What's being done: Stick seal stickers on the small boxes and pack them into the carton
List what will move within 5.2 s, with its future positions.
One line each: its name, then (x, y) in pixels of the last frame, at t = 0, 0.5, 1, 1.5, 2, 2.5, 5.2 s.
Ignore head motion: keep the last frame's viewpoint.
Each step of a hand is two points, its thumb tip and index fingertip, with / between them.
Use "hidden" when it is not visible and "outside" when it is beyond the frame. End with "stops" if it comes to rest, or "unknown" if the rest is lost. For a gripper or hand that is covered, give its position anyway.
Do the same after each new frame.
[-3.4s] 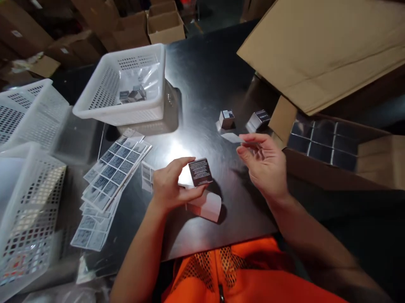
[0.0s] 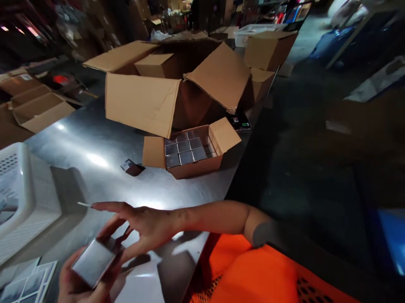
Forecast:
small dark glossy box: (96, 263) (101, 249) (118, 240) (129, 234) (128, 234) (128, 236) hidden
square printed seal sticker: (85, 205) (88, 231) (111, 227) (122, 239) (123, 238) (123, 240) hidden
right hand: (110, 272)/(91, 203) (106, 244)/(101, 230) (108, 225)/(111, 217) (119, 235)/(121, 202) (116, 236)/(123, 202) (114, 239)/(123, 202) unknown

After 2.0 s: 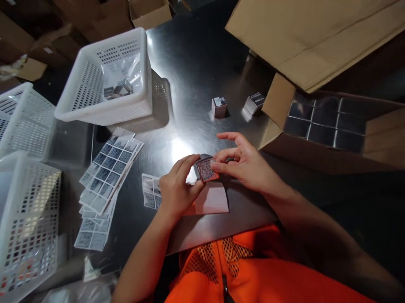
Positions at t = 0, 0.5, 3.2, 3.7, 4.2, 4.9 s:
small dark glossy box: (219, 107) (219, 107) (219, 107) (219, 107) (219, 107) (210, 107)
sticker sheet with white backing: (189, 197) (189, 197) (189, 197) (173, 180) (176, 193) (212, 220)
square printed seal sticker: hidden hidden hidden hidden (182, 185) (221, 60)
left hand: (201, 173)/(199, 156) (202, 173)/(199, 156) (153, 152)/(154, 140) (143, 152)/(148, 149) (148, 152)/(148, 151) (168, 153)/(167, 151)

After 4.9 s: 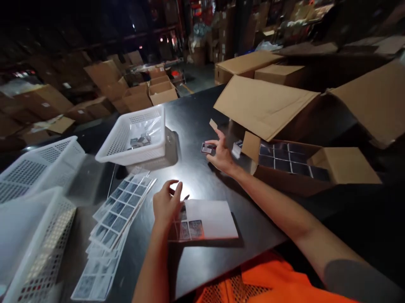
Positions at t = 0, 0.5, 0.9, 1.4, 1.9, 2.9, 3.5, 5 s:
small dark glossy box: (208, 149) (198, 186) (205, 189) (206, 190) (207, 191) (181, 181) (179, 179) (201, 189)
sticker sheet with white backing: (197, 221) (197, 221) (197, 221) (197, 221) (197, 221) (194, 213) (192, 212) (228, 236)
square printed seal sticker: (213, 125) (202, 176) (208, 185) (206, 187) (208, 189) (182, 179) (177, 179) hidden
square printed seal sticker: hidden hidden hidden hidden hidden hidden (198, 217) (210, 188)
left hand: (181, 182)/(179, 181) (198, 193)/(191, 178) (200, 194)/(197, 180) (201, 195)/(198, 180) (204, 196)/(199, 181) (184, 188)/(173, 179) (182, 187)/(171, 179) (203, 197)/(195, 179)
right hand: (208, 154)/(212, 130) (207, 194)/(209, 178) (209, 183)/(209, 170) (207, 184)/(212, 171) (206, 185)/(214, 169) (204, 213)/(198, 207) (202, 220)/(197, 214) (211, 181)/(210, 165)

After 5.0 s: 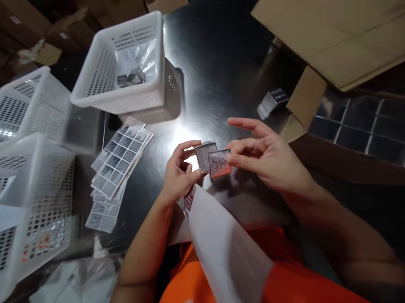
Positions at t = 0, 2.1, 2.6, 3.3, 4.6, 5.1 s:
small dark glossy box: (206, 157) (226, 176) outside hidden hidden hidden
small dark glossy box: (273, 102) (273, 102) (273, 102) (273, 102) (273, 102) (209, 131)
sticker sheet with white backing: (225, 248) (225, 248) (225, 248) (225, 248) (186, 187) (231, 231)
square printed seal sticker: hidden hidden hidden hidden (198, 144) (231, 85)
left hand: (207, 170)/(199, 144) (215, 188)/(208, 157) (191, 156)/(188, 148) (185, 148)/(188, 141) (162, 141)/(164, 147) (192, 156)/(185, 134)
right hand: (224, 155)/(226, 127) (242, 188)/(234, 155) outside (344, 153)/(370, 124) (207, 146)/(201, 136) (215, 124)/(235, 87)

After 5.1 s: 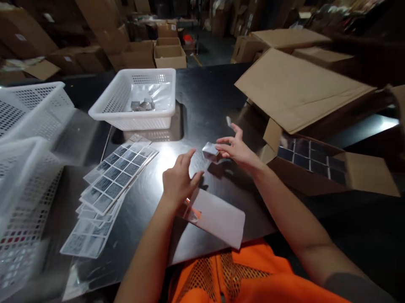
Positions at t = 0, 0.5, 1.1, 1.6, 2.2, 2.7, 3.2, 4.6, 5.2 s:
small dark glossy box: (211, 151) (219, 176) (212, 165) (217, 172) (218, 173) (219, 172) (212, 165) (190, 151) (217, 169)
square printed seal sticker: (228, 122) (216, 139) (226, 161) (221, 172) (222, 173) (222, 173) (210, 166) (184, 152) hidden
square printed seal sticker: hidden hidden hidden hidden hidden hidden hidden (241, 210) (220, 172)
left hand: (198, 170)/(194, 152) (205, 185)/(216, 173) (211, 174)/(203, 158) (216, 182)/(212, 163) (215, 181)/(213, 163) (217, 182)/(213, 163) (211, 175)/(201, 158) (193, 160)/(177, 150) (218, 181)/(201, 162)
right hand: (217, 146)/(230, 124) (211, 167)/(216, 145) (235, 156)/(236, 153) (224, 169)/(229, 150) (225, 170)/(230, 150) (225, 170)/(231, 151) (224, 162)/(235, 146) (249, 202)/(250, 201) (226, 168)/(227, 148)

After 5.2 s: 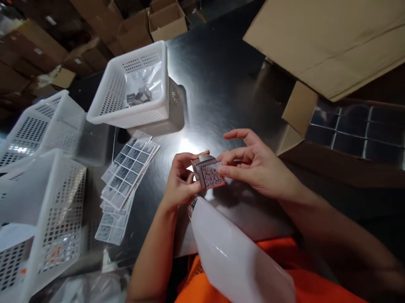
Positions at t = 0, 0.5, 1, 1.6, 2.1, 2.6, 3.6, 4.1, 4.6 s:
small dark glossy box: (208, 172) (208, 171) (208, 171) (214, 179) (210, 181) (237, 187) outside hidden hidden
small open cardboard carton: (351, 141) (351, 141) (351, 141) (351, 141) (351, 141) (351, 141) (351, 141) (351, 141) (355, 170)
square printed seal sticker: (212, 174) (211, 174) (211, 172) (217, 184) hidden hidden hidden hidden hidden
left hand: (214, 183)/(194, 160) (213, 183)/(197, 162) (213, 184)/(196, 162) (215, 188)/(206, 166) unknown
right hand: (216, 172)/(223, 140) (213, 172)/(222, 141) (213, 172)/(223, 141) (217, 182)/(217, 144) (205, 192)/(203, 167) (232, 194)/(228, 169) outside outside outside/(395, 165)

